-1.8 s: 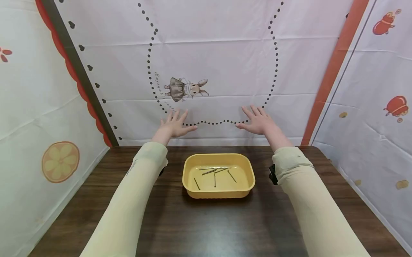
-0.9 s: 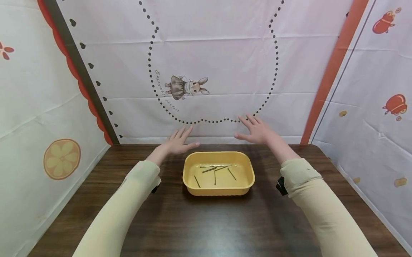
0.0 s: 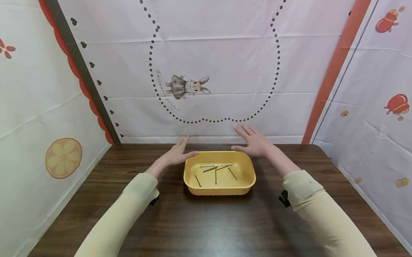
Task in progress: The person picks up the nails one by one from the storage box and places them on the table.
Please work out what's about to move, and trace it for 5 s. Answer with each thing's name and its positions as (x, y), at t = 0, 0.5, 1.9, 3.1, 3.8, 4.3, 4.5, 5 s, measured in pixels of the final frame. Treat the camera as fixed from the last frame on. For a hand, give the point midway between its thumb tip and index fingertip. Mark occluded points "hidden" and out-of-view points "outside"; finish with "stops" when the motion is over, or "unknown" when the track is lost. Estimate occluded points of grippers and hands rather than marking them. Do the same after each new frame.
left hand: (189, 144) (190, 152) (184, 162) stops
right hand: (232, 137) (225, 148) (212, 166) (213, 179) (214, 182) (215, 181) (216, 181) (219, 180)

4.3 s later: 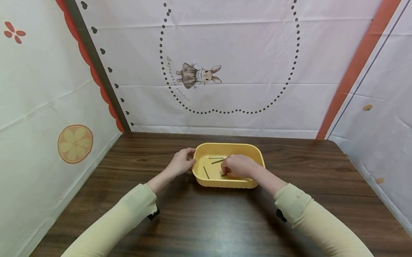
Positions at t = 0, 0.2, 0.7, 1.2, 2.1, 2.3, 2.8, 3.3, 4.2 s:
thin dark metal nail: (224, 174) (224, 174) (226, 174) (226, 173) (239, 159) (246, 155) (260, 151) (270, 152) (283, 163)
right hand: (224, 175) (225, 174) (228, 173) (227, 172) (241, 159) (248, 155) (261, 151) (270, 153) (281, 162)

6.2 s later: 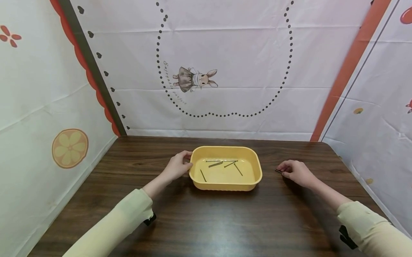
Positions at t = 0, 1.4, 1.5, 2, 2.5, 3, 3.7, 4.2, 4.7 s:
right hand: (278, 173) (257, 143) (255, 143) (243, 143) (234, 149) (225, 156) (217, 163) (220, 165) (219, 167)

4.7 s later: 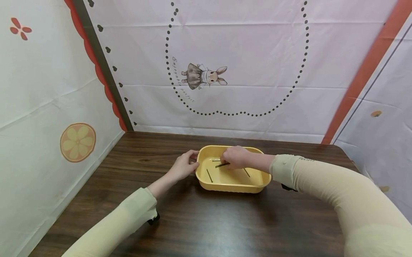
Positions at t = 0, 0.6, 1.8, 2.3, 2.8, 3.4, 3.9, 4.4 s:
thin dark metal nail: (221, 165) (221, 165) (221, 167) (223, 161) (232, 151) (249, 139) (263, 139) (275, 141)
right hand: (226, 167) (223, 164) (225, 165) (224, 160) (231, 151) (247, 139) (262, 139) (273, 142)

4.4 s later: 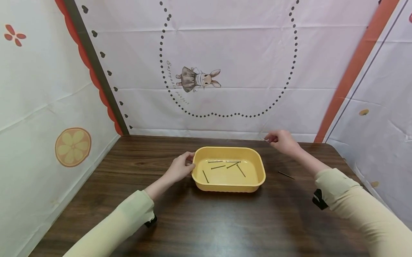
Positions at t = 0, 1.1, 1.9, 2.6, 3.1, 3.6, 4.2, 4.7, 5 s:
thin dark metal nail: (268, 141) (283, 150) (283, 156) stops
right hand: (267, 141) (282, 151) (284, 157) (284, 158) (284, 158) (283, 151) (278, 142) (272, 132) (265, 130)

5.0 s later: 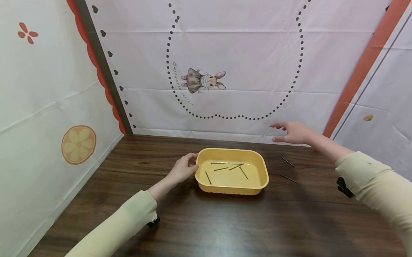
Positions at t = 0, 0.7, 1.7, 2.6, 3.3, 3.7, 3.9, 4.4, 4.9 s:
right hand: (270, 133) (259, 135) (242, 153) (231, 167) (228, 170) (230, 169) stops

